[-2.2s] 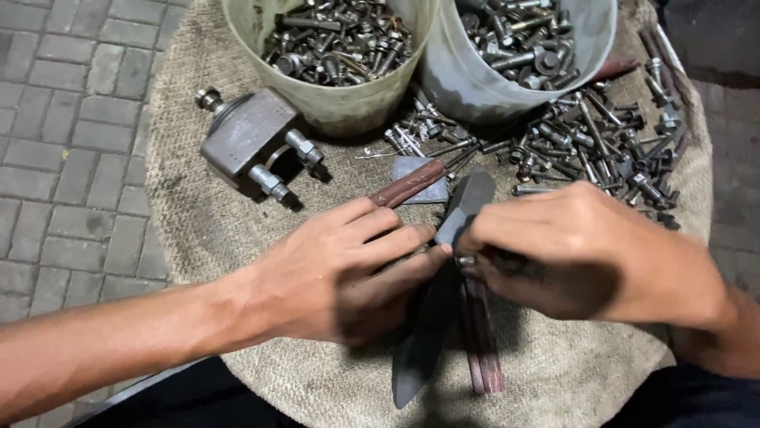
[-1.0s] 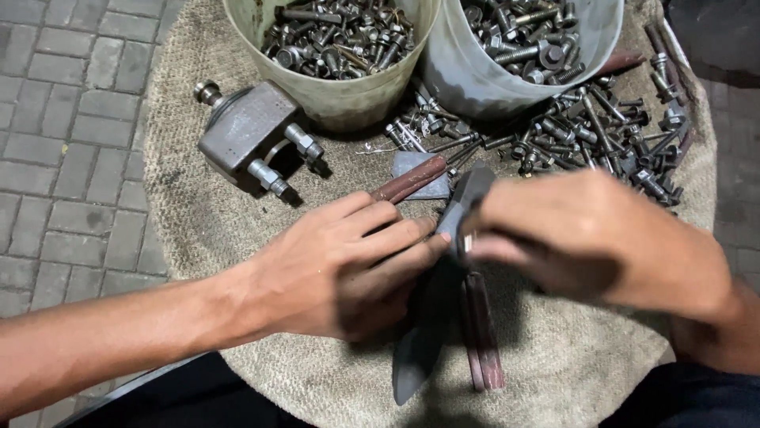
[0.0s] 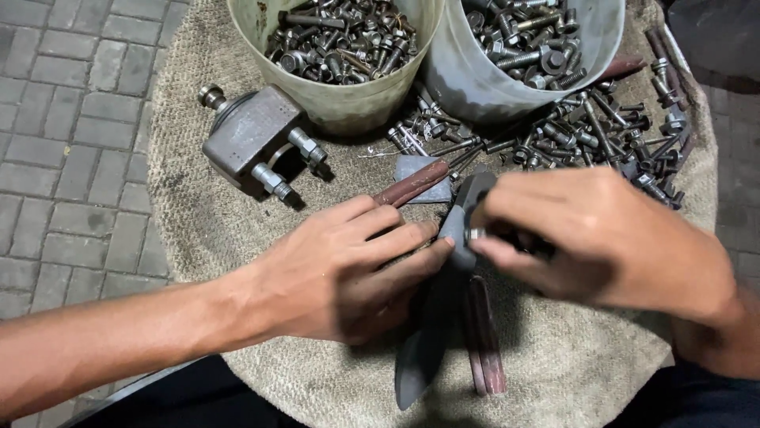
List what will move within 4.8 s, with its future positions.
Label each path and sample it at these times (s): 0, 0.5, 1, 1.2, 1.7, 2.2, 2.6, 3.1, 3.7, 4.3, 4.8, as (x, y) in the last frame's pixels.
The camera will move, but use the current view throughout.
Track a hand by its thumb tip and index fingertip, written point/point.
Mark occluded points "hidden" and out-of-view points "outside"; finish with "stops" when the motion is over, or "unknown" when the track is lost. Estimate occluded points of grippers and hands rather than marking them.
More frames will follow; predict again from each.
small steel bolt: (475, 234) (467, 247) (470, 249) (478, 241) (475, 232) (472, 223) (472, 240) (470, 245) (471, 224) (470, 246) (468, 229)
right hand: (476, 246)/(497, 243) (474, 265)/(474, 247) (476, 259)/(483, 250) (482, 267)/(482, 237) (480, 228)/(472, 214) (473, 236)/(483, 225) (473, 250)/(478, 247) (473, 256)/(481, 256) (469, 239)/(473, 230) (472, 267)/(472, 259) (468, 250)/(471, 233)

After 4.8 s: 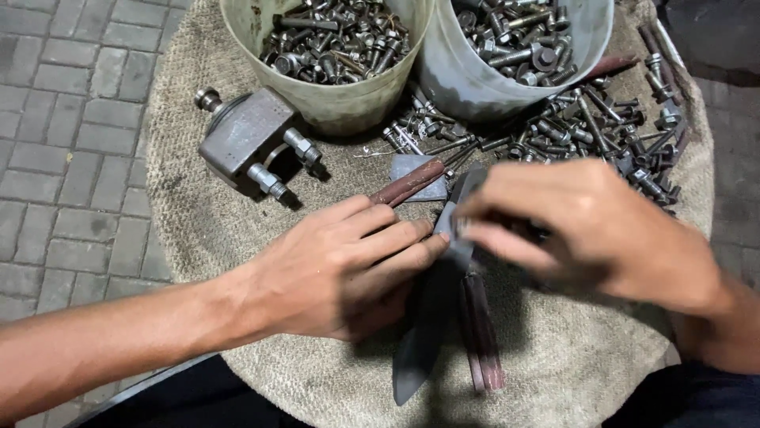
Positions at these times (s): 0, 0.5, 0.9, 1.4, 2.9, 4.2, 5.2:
small steel bolt: (461, 226) (461, 225) (464, 244) (461, 249) (463, 242) (464, 216) (461, 233)
right hand: (461, 246)/(464, 229) (463, 248)/(458, 222) (470, 255)/(488, 251) (468, 265)/(474, 261) (466, 253)/(483, 250) (471, 231)/(471, 222) (472, 241)/(475, 243)

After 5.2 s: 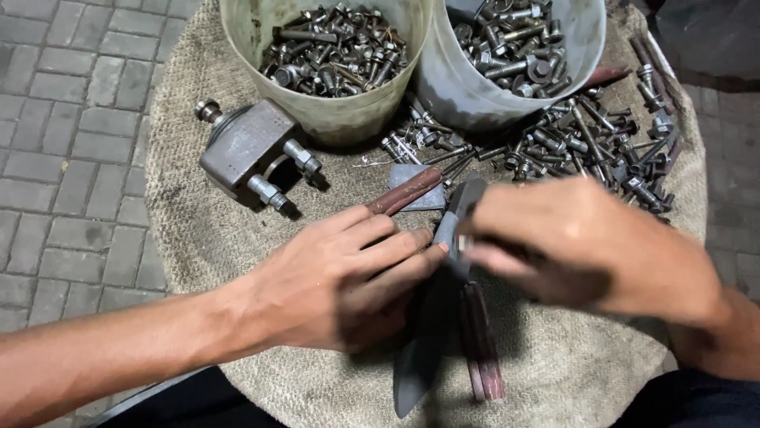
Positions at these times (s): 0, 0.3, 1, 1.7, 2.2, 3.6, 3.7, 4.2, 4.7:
small steel bolt: (462, 244) (464, 241) (464, 238) (464, 243) (464, 252) (461, 260) (461, 244) (463, 236) hidden
right hand: (473, 251)/(476, 254) (466, 264)/(471, 236) (475, 249)/(477, 251) (465, 253)/(479, 250) (470, 264)/(482, 267) (474, 260)/(470, 271) (474, 249)/(472, 257) (473, 248)/(468, 240) (469, 238)/(461, 225)

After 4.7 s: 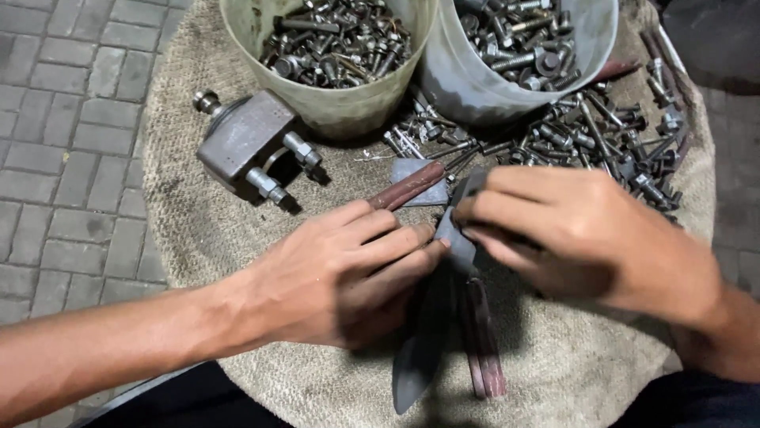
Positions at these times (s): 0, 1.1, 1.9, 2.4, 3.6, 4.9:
small steel bolt: hidden hidden hidden (484, 220) (503, 202) (475, 231)
small gray sandpaper strip: (456, 238) (451, 228) (452, 229) (460, 237) (486, 223) (460, 225)
left hand: (415, 288)/(442, 251) (415, 294)/(443, 247) (418, 295)/(445, 245) (403, 279)/(447, 234) (475, 250)/(458, 235) (458, 246)/(450, 238)
right hand: (471, 234)/(462, 220) (480, 266)/(466, 258) (480, 272)/(461, 261) (483, 233)/(491, 211) (506, 212)/(517, 192) (483, 238)/(494, 232)

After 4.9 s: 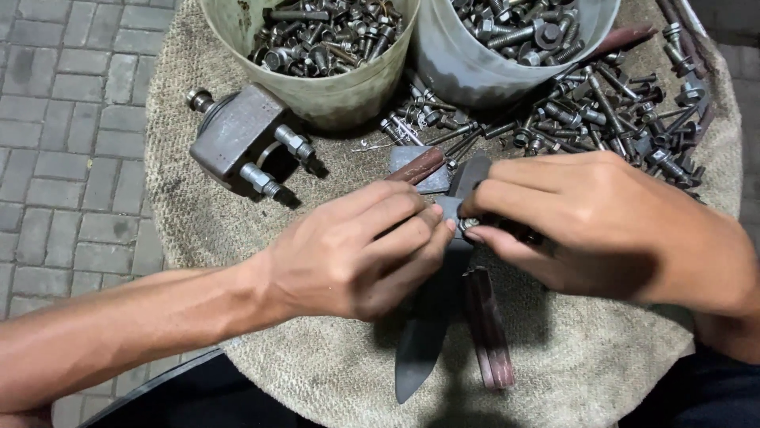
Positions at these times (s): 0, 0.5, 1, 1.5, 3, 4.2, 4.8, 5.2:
small gray sandpaper strip: (452, 218) (458, 221) (455, 231) (458, 222) (459, 230) (459, 233) stops
left hand: (450, 240)/(443, 231) (448, 251)/(446, 233) (458, 274)/(455, 258) (442, 271)/(454, 263) (447, 256)/(442, 237) (445, 264)/(443, 248) (445, 267)/(447, 233) (445, 253)/(439, 232)
right hand: (478, 230)/(490, 223) (475, 240)/(489, 231) (479, 229)/(492, 219) (477, 227)/(499, 220) (487, 232)/(509, 237) (478, 220)/(491, 204) (477, 234)/(471, 225) (471, 227)/(489, 220)

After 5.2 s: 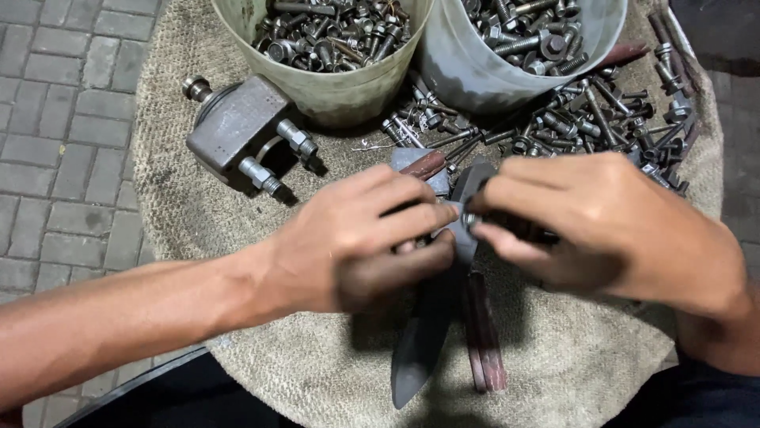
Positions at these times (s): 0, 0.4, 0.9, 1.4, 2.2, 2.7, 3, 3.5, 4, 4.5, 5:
small steel bolt: (470, 220) (469, 236) (473, 221) (477, 207) (470, 223) (469, 235) (467, 244) (466, 242) (466, 243) stops
left hand: (452, 251)/(446, 231) (435, 246)/(441, 242) (443, 244)/(437, 247) (453, 248)/(444, 245) (427, 250)/(438, 250) (422, 251)/(442, 242) (423, 256)/(445, 235) (423, 258)/(445, 238) (423, 247)/(442, 238) (419, 245)/(441, 238) (427, 251)/(435, 240)
right hand: (477, 227)/(496, 220) (477, 243)/(498, 248) (480, 229)/(487, 220) (481, 222)/(488, 201) (482, 229)/(486, 229) (480, 240)/(485, 249) (475, 246)/(499, 254) (474, 249)/(489, 249) (474, 255)/(485, 257) (475, 252)/(494, 257) (474, 258)/(476, 249)

